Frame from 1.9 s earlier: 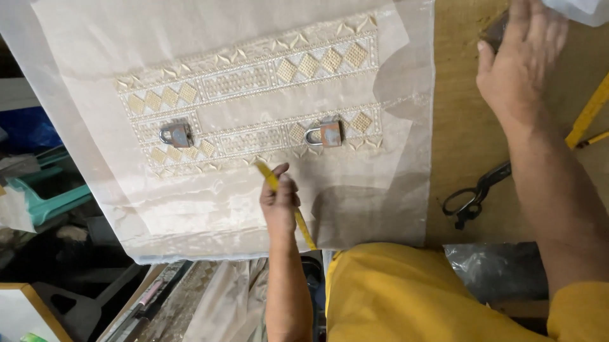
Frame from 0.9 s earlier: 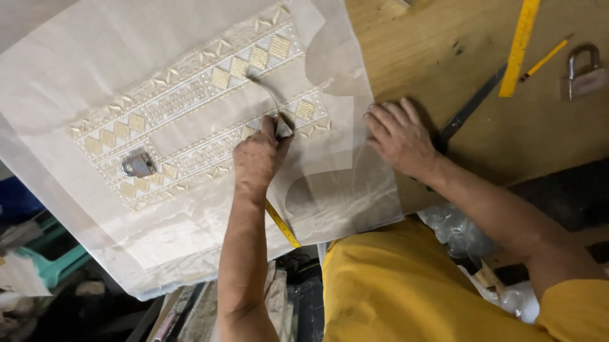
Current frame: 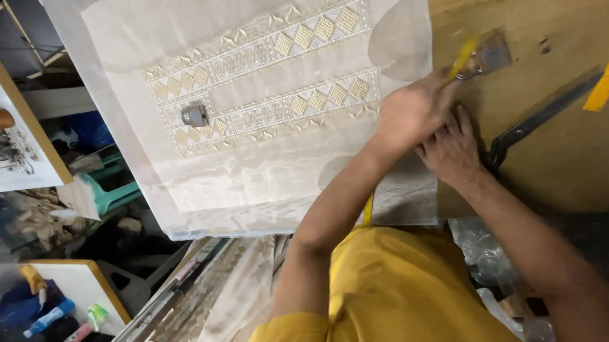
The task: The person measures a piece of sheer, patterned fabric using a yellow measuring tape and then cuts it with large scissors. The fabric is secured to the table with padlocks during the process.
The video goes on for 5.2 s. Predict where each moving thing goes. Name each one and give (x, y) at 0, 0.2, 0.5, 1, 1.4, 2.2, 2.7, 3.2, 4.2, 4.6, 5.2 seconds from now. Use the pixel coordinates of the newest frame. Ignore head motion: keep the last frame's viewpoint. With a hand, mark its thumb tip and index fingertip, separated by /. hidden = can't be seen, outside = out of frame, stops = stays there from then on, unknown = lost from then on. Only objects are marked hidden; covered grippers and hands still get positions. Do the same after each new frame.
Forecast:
yellow measuring tape: (459, 65) (308, 159) (275, 238) (301, 244) (302, 244) (303, 245) (302, 247) (307, 244) (315, 240) (320, 242) (329, 207)
sheer embroidered fabric: (249, 90) (252, 100) (256, 125) (254, 142) (252, 140) (253, 139) (250, 141) (247, 116) (256, 123) stops
left hand: (450, 93)/(446, 73) (325, 171)/(332, 158) (287, 237)/(281, 226) (293, 244)/(291, 229) (296, 240)/(292, 225) (297, 242)/(294, 227) (297, 244)/(294, 229) (299, 246)/(295, 228) (308, 240)/(299, 220) (310, 238)/(300, 220) (335, 238)/(338, 239)
right hand: (417, 137)/(419, 125) (405, 146)/(414, 120) (406, 151)/(415, 124) (377, 204)/(399, 179) (374, 206)/(399, 178) (375, 208)/(400, 181) (378, 209)/(398, 184) (408, 114)/(415, 83) (402, 78)/(411, 34) (400, 80)/(408, 38) (400, 79)/(408, 38)

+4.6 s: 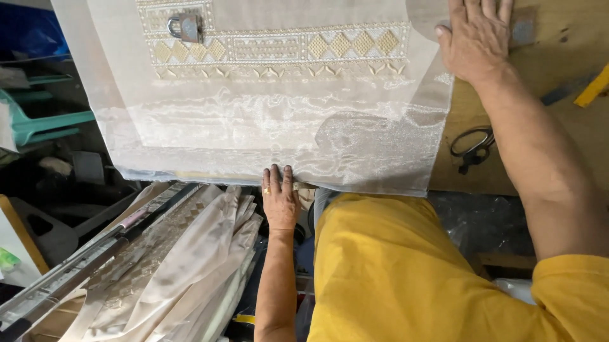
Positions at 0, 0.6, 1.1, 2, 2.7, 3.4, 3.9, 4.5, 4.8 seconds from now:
yellow measuring tape: (304, 193) (323, 155) (342, 118) (461, 140) (413, 118) (408, 129) (409, 123) (403, 131) (439, 91)
large rusty padlock: (521, 28) (521, 28) (521, 28) (521, 28) (521, 28) (513, 28) (507, 28) outside outside
sheer embroidered fabric: (262, 48) (274, 43) (281, 21) outside outside outside (269, 43) stops
left hand: (293, 187)/(287, 166) (334, 182)/(333, 186) (337, 144)/(344, 143) (418, 145)/(438, 129) (451, 37)/(444, 25) (448, 36)/(440, 45) (442, 41)/(437, 49) (440, 46)/(440, 46) (422, 100)/(426, 88)
right hand: (436, 26)/outside (435, 26)/outside (438, 27)/outside (435, 25)/outside (471, 22)/outside (478, 36)/outside (498, 38)/outside (442, 6)/outside (445, 27)/outside

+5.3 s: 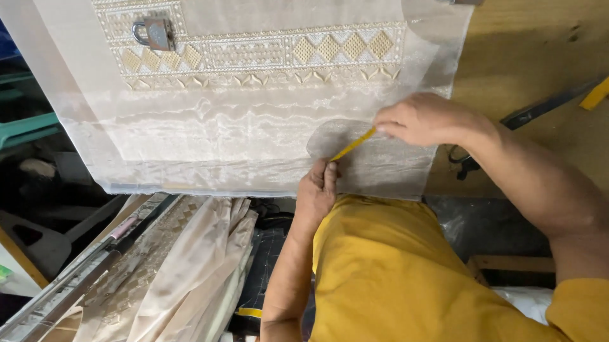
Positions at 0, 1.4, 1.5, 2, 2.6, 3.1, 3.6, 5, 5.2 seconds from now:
yellow measuring tape: (350, 147) (334, 128) (333, 129) (333, 126) outside outside outside outside (314, 45)
left hand: (334, 162)/(342, 166) (332, 148)/(350, 157) (332, 148)/(350, 157) (329, 149)/(348, 155) outside outside outside outside (314, 64)/(335, 73)
right hand: (381, 127)/(369, 125) (352, 106)/(335, 90) (354, 106)/(336, 91) (351, 105)/(337, 93) (347, 106)/(347, 104) (352, 105)/(354, 106) (352, 104)/(355, 106) (352, 104)/(353, 107) (348, 106)/(350, 103)

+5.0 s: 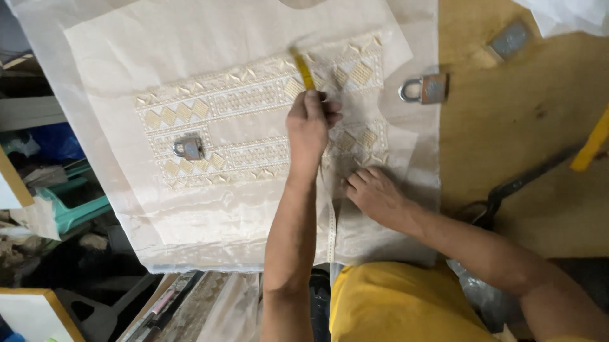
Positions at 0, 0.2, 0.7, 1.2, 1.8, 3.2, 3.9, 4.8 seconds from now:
yellow measuring tape: (306, 76) (306, 168) (320, 295) (292, 287) (312, 292) (307, 288) (303, 321) outside
large rusty padlock: (424, 89) (424, 89) (424, 89) (424, 89) (424, 89) (323, 159) (329, 155) (329, 155)
square gray metal padlock body: (509, 40) hidden hidden hidden (308, 83) (317, 89) stops
left hand: (310, 96)/(328, 100) (307, 185)/(327, 183) (307, 316)/(307, 325) (305, 323)/(304, 298) (313, 314)/(314, 304) (306, 302)/(312, 304) (298, 341)/outside outside
right hand: (352, 192)/(353, 193) (348, 195)/(350, 191) (461, 174)/(474, 152) (477, 60)/(495, 52) (310, 96)/(307, 63) (324, 168)/(321, 148) (306, 327)/(304, 326) outside

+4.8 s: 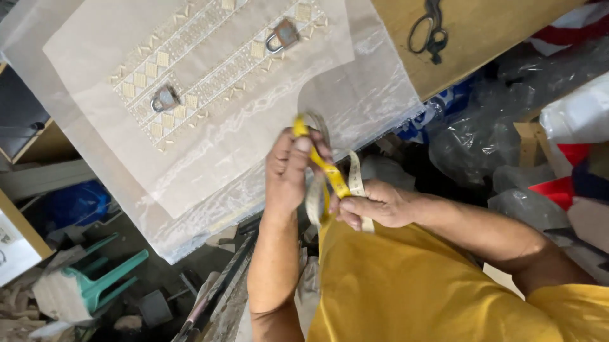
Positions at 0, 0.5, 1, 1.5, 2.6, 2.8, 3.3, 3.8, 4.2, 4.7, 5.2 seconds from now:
yellow measuring tape: (333, 176) (436, 85) outside outside outside outside outside hidden hidden hidden hidden
large black scissors: (433, 11) (433, 11) (433, 11) (433, 11) outside outside (418, 64) (250, 211) (209, 235) (189, 262) (206, 281)
left hand: (303, 139)/(317, 134) (372, 185)/(366, 179) outside outside outside (378, 2)/outside (330, 154)/(332, 148) (258, 248)/(266, 238) (236, 253)/(236, 253) (199, 278)/(203, 279) (214, 311)/(215, 312)
right hand: (343, 205)/(341, 223) outside unknown

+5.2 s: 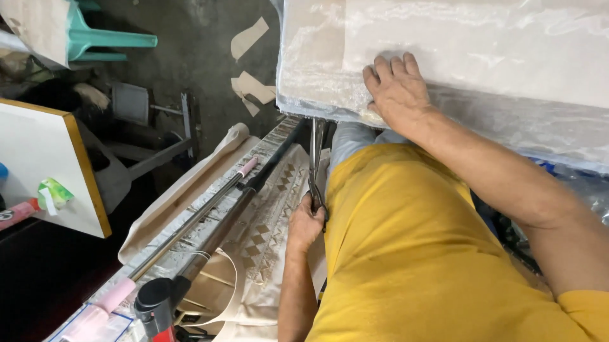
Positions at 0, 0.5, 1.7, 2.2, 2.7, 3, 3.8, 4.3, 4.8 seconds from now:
large black scissors: (315, 166) (319, 159) (323, 149) (324, 139) (327, 127) (331, 117) (336, 93) (337, 81) (336, 75)
sheer embroidered fabric: (457, 48) (457, 48) (456, 30) (456, 29) (460, 20) (462, 12) outside outside outside
left hand: (321, 208)/(316, 207) (320, 199)/(314, 199) (323, 192)/(327, 184) (325, 179)/(330, 172) (334, 171)/(338, 165) (338, 160)/(342, 155) (345, 134)/(348, 131) (345, 123)/(349, 121) (347, 119)/(349, 117)
right hand: (367, 109)/(368, 66) (368, 109)/(368, 65) (370, 105)/(368, 67) (371, 103)/(367, 68) (370, 103)/(367, 67) (369, 103)/(366, 67) (369, 101)/(364, 63) (369, 101)/(365, 62) (337, 116)/(330, 97)

